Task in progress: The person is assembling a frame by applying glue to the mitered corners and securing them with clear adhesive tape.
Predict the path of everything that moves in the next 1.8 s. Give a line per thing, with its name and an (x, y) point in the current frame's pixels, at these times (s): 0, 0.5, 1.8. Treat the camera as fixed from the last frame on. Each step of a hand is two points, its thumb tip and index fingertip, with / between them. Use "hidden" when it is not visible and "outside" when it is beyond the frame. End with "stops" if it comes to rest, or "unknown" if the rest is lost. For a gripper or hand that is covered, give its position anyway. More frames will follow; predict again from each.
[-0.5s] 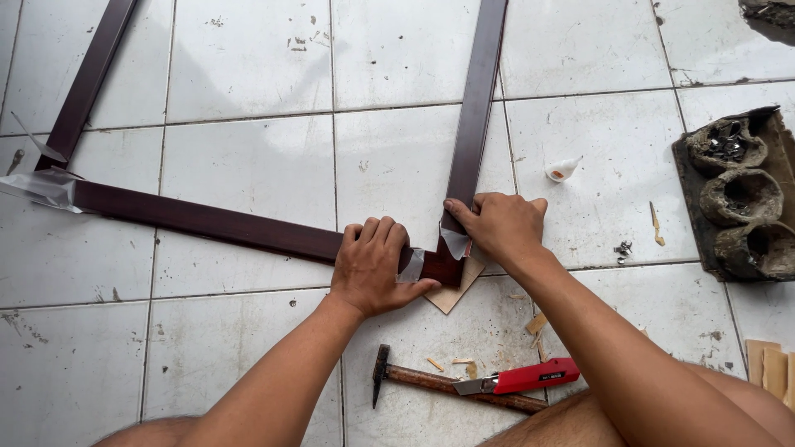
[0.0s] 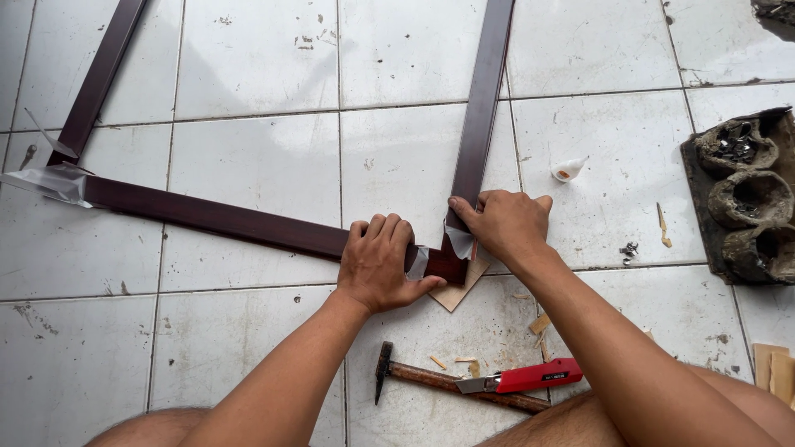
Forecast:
right hand: (449, 194)/(484, 229) (449, 195)/(484, 228) (479, 268)/(495, 264)

